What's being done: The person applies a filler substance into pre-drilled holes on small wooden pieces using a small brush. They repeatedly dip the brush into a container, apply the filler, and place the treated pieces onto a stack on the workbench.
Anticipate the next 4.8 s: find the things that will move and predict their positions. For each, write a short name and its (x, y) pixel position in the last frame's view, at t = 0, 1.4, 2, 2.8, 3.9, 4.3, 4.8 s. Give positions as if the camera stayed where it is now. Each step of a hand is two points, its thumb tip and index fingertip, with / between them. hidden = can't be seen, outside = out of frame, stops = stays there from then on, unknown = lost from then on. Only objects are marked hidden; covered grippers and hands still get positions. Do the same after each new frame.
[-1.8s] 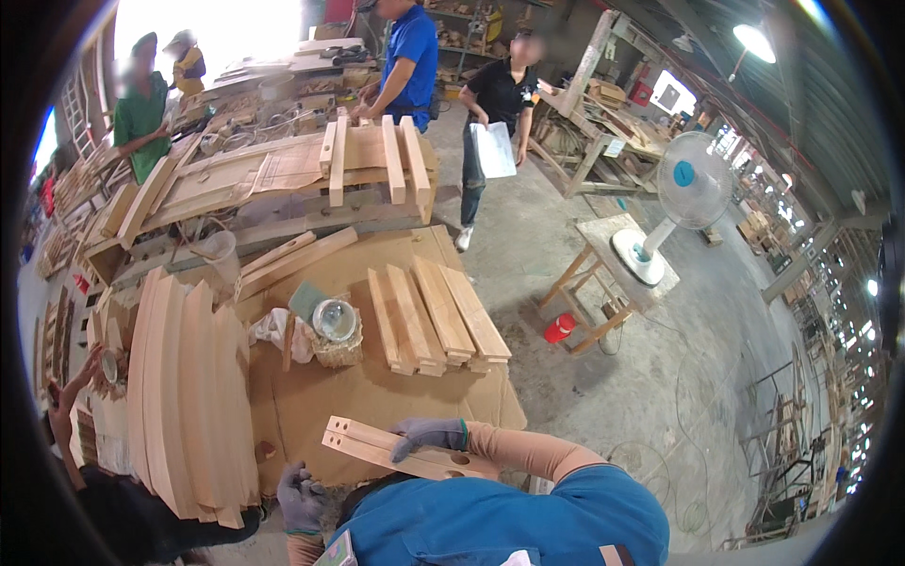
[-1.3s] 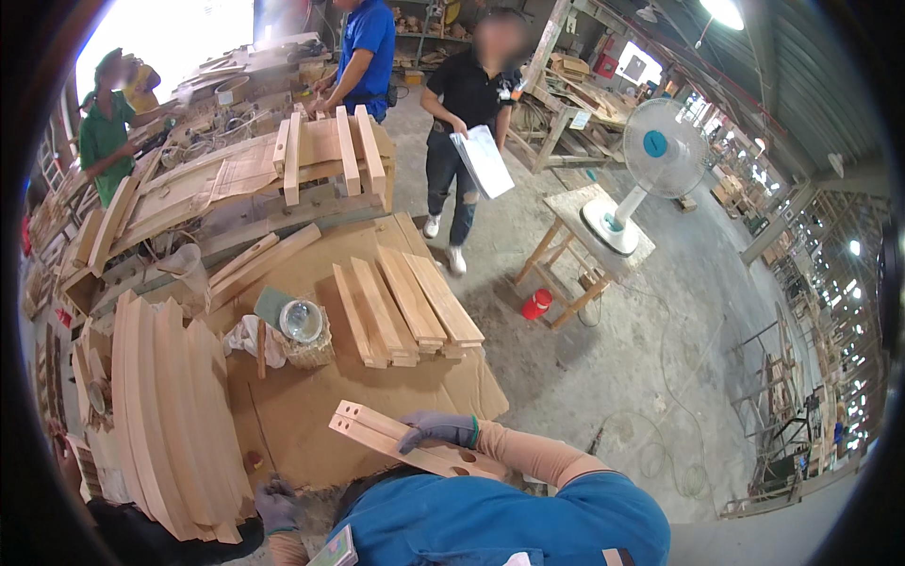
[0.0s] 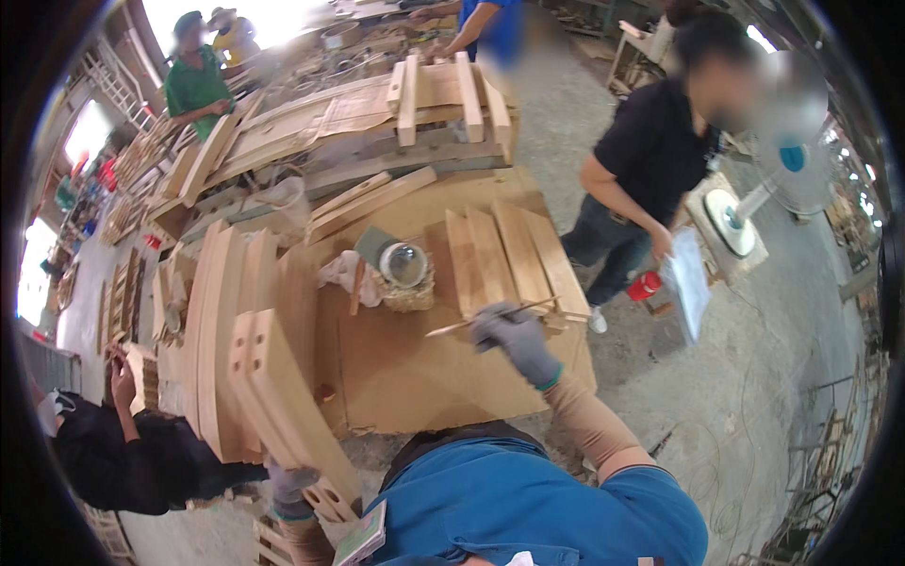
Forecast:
pair of drilled wooden pieces: (290, 417) (373, 244) (371, 242) (351, 244) (430, 384) (439, 390) (498, 384)
small thin brush: (489, 317) (437, 288) (452, 280) (455, 289) (534, 340) (546, 348) (593, 388)
left hand: (311, 464)/(296, 433) (382, 264)/(371, 237) (380, 263)/(372, 236) (358, 273)/(356, 247) (413, 449)/(419, 376) (422, 459)/(427, 384) (466, 450)/(480, 375)
right hand: (483, 317)/(478, 318) (429, 290)/(434, 288) (434, 282)/(436, 276) (460, 286)/(455, 286) (529, 324)/(524, 338) (532, 342)/(543, 347) (569, 391)/(593, 389)

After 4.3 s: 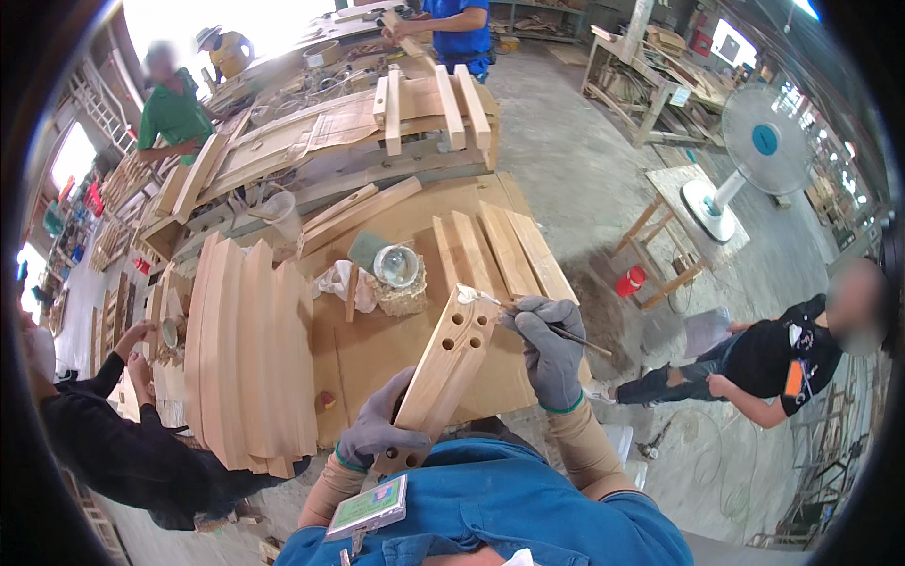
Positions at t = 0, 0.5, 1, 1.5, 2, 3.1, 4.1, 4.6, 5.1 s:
pair of drilled wooden pieces: (441, 375) (498, 366) (497, 370) (472, 380) (472, 376) (493, 359) (487, 357) (475, 345) (479, 342)
small thin brush: (540, 323) (588, 358) (625, 303) (558, 286) (546, 278) (572, 255) (560, 269) (707, 220) (856, 225)
left hand: (430, 442)/(429, 371) (472, 431)/(479, 360) (480, 427)/(483, 359) (457, 430)/(465, 367) (458, 428)/(469, 371) (474, 417)/(486, 363) (470, 406)/(476, 367) (456, 398)/(460, 357) (465, 397)/(463, 363)
right hand: (527, 317)/(537, 322) (566, 364)/(588, 359) (594, 303)/(599, 307) (538, 313)/(559, 310) (523, 303)/(543, 301) (549, 279)/(562, 274) (544, 293)/(553, 282) (691, 221)/(690, 204) (865, 213)/(862, 206)

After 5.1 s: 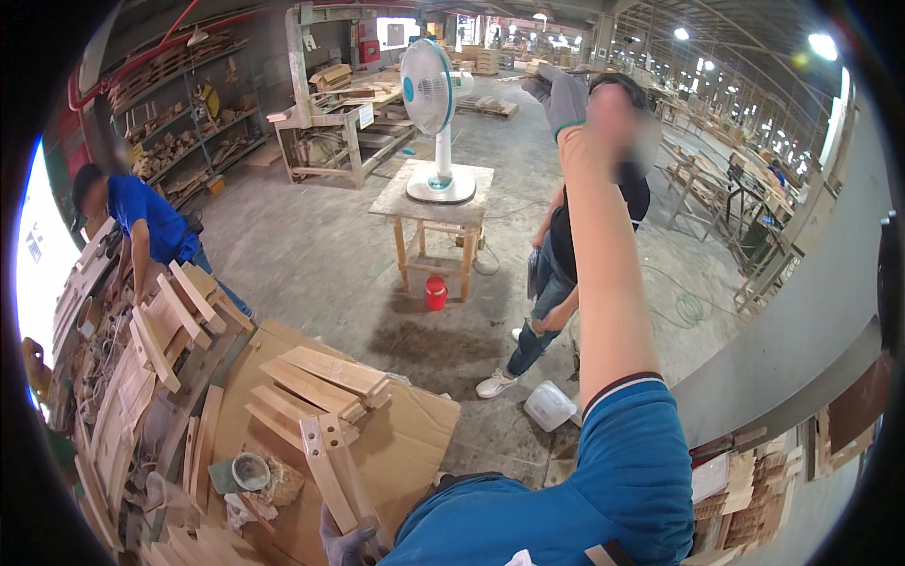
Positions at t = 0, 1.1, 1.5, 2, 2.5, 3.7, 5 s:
pair of drilled wooden pieces: (339, 478) (337, 485) (348, 490) (345, 516) (315, 509) (340, 484) (244, 528)
small thin brush: (540, 81) (358, 300) (398, 360) (352, 395) (376, 324) (694, 206) (281, 422)
left hand: (370, 522)/(349, 499) (373, 535)/(344, 494) (380, 528)/(350, 494) (379, 541)/(337, 513) (361, 550)/(339, 523) (361, 534)/(342, 502) (276, 549)/(252, 532)
right hand: (541, 62)/(536, 59) (342, 314)/(347, 318) (393, 354)/(382, 350) (350, 365)/(347, 368) (371, 320)/(373, 288) (693, 175)/(688, 173) (276, 434)/(278, 432)

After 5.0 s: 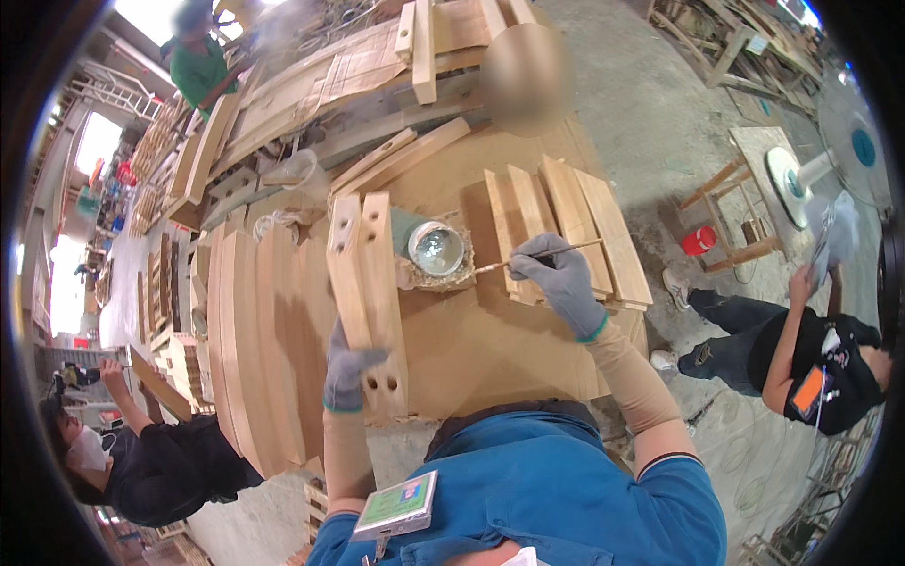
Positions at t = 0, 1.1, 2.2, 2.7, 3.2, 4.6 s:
pair of drilled wooden pieces: (366, 300) (389, 239) (388, 328) (438, 388) (449, 409) (460, 389)
small thin brush: (537, 255) (491, 315) (543, 270) (598, 354) (595, 380) (581, 293)
left hand: (381, 353)/(371, 307) (404, 277)/(387, 237) (395, 399)/(385, 326) (430, 474)/(423, 381) (439, 493)/(433, 404) (461, 460)/(445, 379)
right hand: (520, 260)/(522, 259) (471, 304)/(475, 297) (545, 266)/(545, 265) (582, 345)/(592, 354) (580, 382)/(606, 383) (523, 341)/(551, 336)

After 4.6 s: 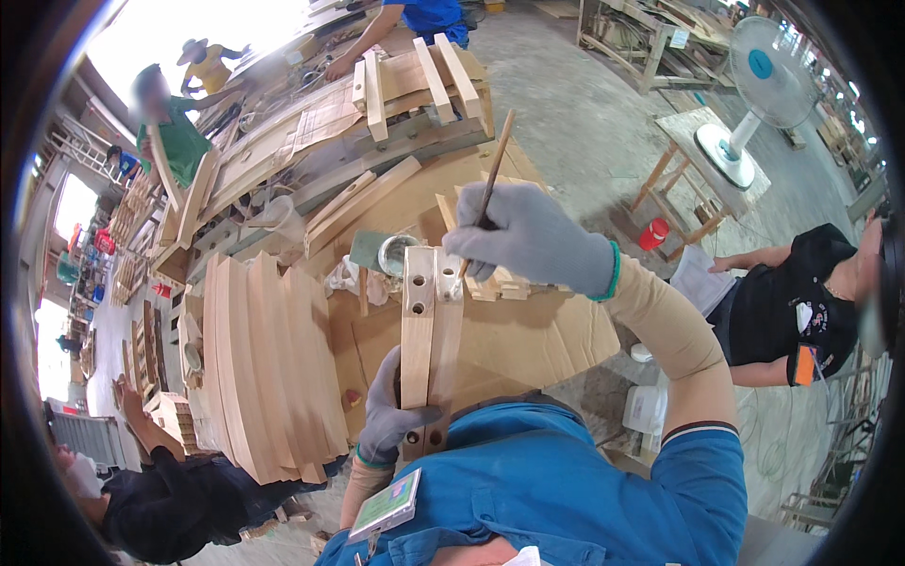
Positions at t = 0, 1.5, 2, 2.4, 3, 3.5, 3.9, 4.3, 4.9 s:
pair of drilled wooden pieces: (430, 347) (425, 352) (427, 352) (428, 360) (412, 355) (420, 339) (420, 330) (420, 318) (396, 307)
small thin brush: (485, 201) (541, 285) (542, 313) (532, 293) (544, 279) (533, 288) (531, 265) (549, 288) (553, 277)
left hand: (440, 412)/(417, 344) (437, 429)/(424, 360) (441, 425)/(421, 352) (441, 431)/(419, 357) (431, 427)/(403, 356) (429, 404)/(399, 343) (429, 393)/(397, 336) (415, 390)/(393, 331) (418, 356)/(397, 325)
right hand: (452, 239)/(476, 241) (505, 291)/(529, 286) (504, 313)/(530, 306) (496, 293)/(521, 291) (520, 283)/(547, 282) (468, 305)/(496, 295) (474, 289)/(495, 281) (513, 295)/(521, 298) (535, 286)/(531, 259)

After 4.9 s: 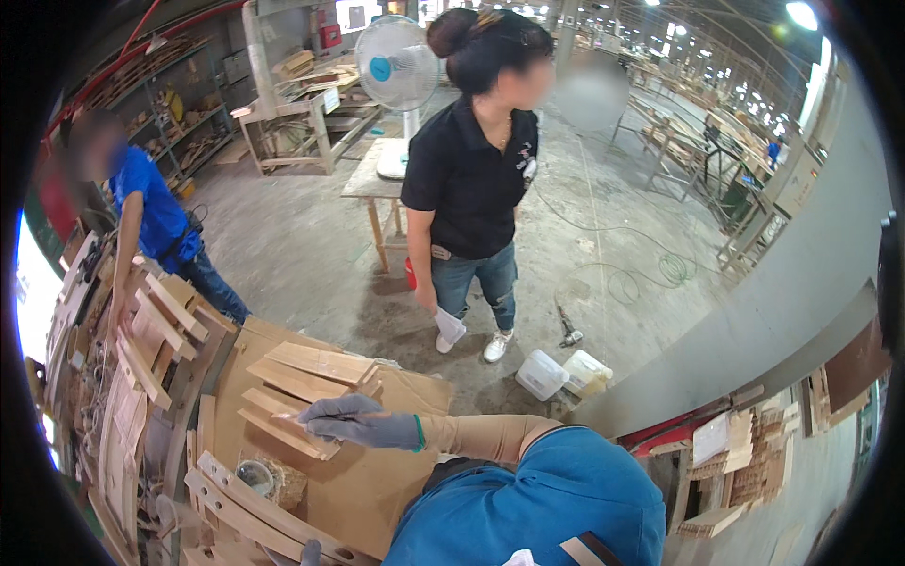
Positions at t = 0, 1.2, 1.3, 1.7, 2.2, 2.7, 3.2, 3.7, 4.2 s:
pair of drilled wooden pieces: (269, 521) (296, 389) (288, 383) (193, 322) (151, 310) stops
small thin brush: (322, 416) hidden hidden hidden hidden hidden (154, 303) (213, 312) (340, 401)
left hand: (319, 536)/(294, 528) outside outside (213, 505)/(202, 469) (147, 399)/(143, 369) (146, 317)/(148, 313) (144, 328)/(152, 326) (161, 388)/(158, 385) (294, 550)/(281, 544)
right hand: (317, 434)/(299, 420) (351, 417)/(324, 392) (339, 396)/(315, 383) (216, 327)/(209, 320) (161, 308)/(158, 303) (154, 309)/(153, 297) (154, 304)/(156, 295) (212, 345)/(201, 325) (346, 412)/(328, 401)

